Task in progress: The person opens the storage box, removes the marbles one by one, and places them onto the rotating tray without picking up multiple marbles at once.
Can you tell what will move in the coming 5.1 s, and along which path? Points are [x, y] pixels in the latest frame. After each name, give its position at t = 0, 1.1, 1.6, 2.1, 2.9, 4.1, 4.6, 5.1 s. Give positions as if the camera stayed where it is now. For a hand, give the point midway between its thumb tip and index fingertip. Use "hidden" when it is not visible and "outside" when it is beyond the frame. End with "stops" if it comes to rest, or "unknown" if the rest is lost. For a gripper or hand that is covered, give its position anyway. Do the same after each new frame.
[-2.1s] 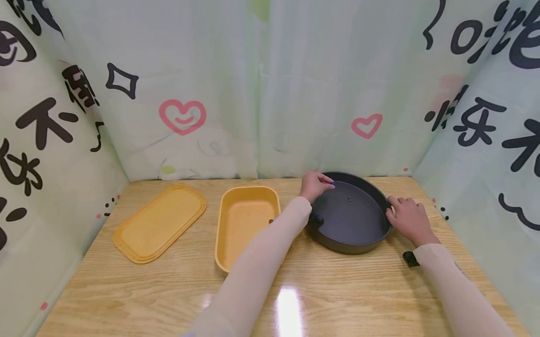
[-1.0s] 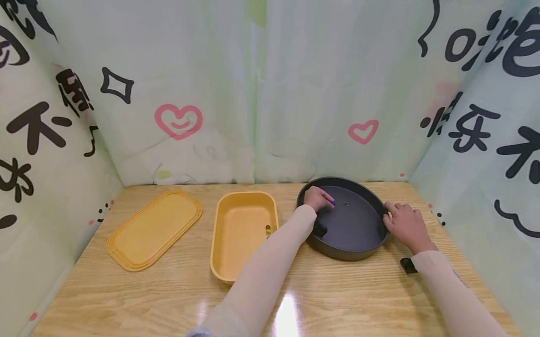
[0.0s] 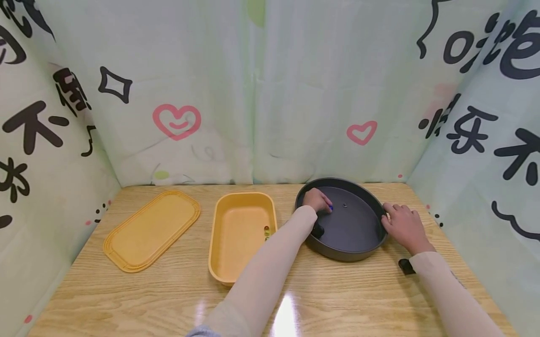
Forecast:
dark red marble: [267, 228] [267, 228] [267, 228] [267, 228] [267, 228] [264, 226] [266, 217] [285, 199]
left hand: [337, 207] [338, 203] [291, 205] [274, 217] [274, 228] [273, 224] [274, 217] [293, 200]

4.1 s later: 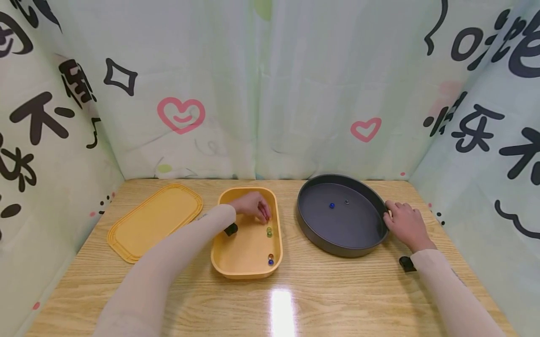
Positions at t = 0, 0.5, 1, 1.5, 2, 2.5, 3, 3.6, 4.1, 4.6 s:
dark red marble: [267, 221] [268, 212] [288, 195] [323, 189] [344, 192] [347, 202] [348, 217] [342, 221] stops
left hand: [275, 219] [276, 212] [295, 196] [329, 190] [350, 193] [353, 202] [353, 217] [347, 222] [346, 220] [350, 209]

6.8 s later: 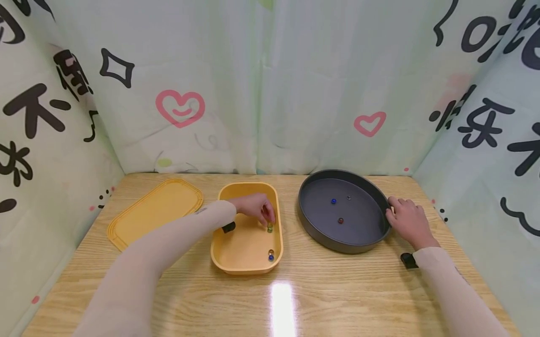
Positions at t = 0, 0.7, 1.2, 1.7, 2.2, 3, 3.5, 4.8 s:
yellow-green marble: [270, 226] [269, 225] [267, 224] [267, 224] [270, 211] [301, 187] [331, 188] [327, 202]
left hand: [278, 224] [277, 226] [276, 225] [276, 223] [279, 211] [308, 189] [337, 190] [333, 203]

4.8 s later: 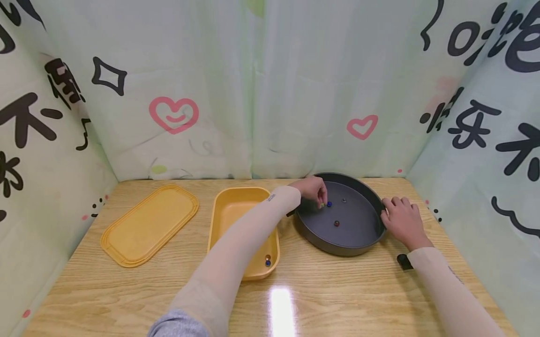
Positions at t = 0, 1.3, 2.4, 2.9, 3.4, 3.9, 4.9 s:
yellow-green marble: [322, 205] [318, 212] [319, 229] [319, 229] hidden hidden hidden
left hand: [328, 206] [325, 208] [298, 200] [278, 217] [275, 228] [275, 233] [273, 236]

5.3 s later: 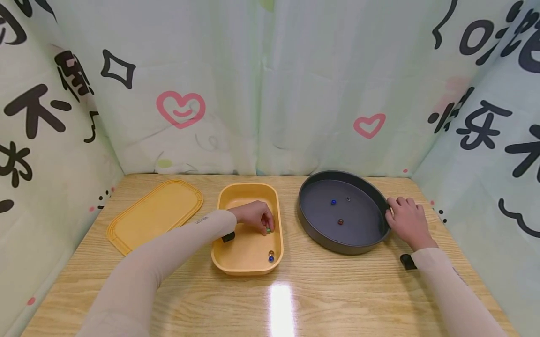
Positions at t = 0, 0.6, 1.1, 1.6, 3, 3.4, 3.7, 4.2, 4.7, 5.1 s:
green glass marble: [267, 230] [270, 215] [283, 196] [312, 184] [355, 193] [358, 198] [356, 201] [354, 207] stops
left hand: [277, 232] [279, 217] [292, 197] [318, 187] [360, 194] [363, 200] [362, 203] [360, 210] [357, 213] [356, 213]

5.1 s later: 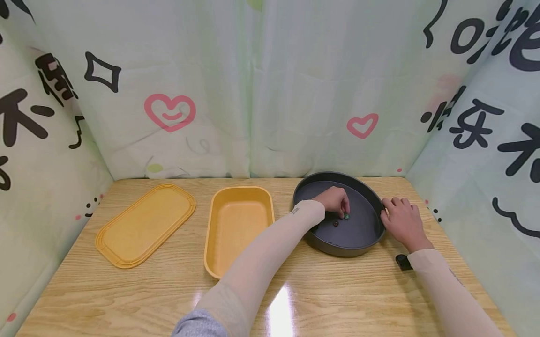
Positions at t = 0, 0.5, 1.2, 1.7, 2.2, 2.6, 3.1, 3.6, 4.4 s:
green glass marble: [346, 216] [362, 243] [362, 243] [362, 243] [362, 243] hidden hidden hidden hidden
left hand: [351, 214] [357, 209] [360, 213] [323, 222] [283, 234] [274, 249] [274, 256] [273, 258] [272, 250]

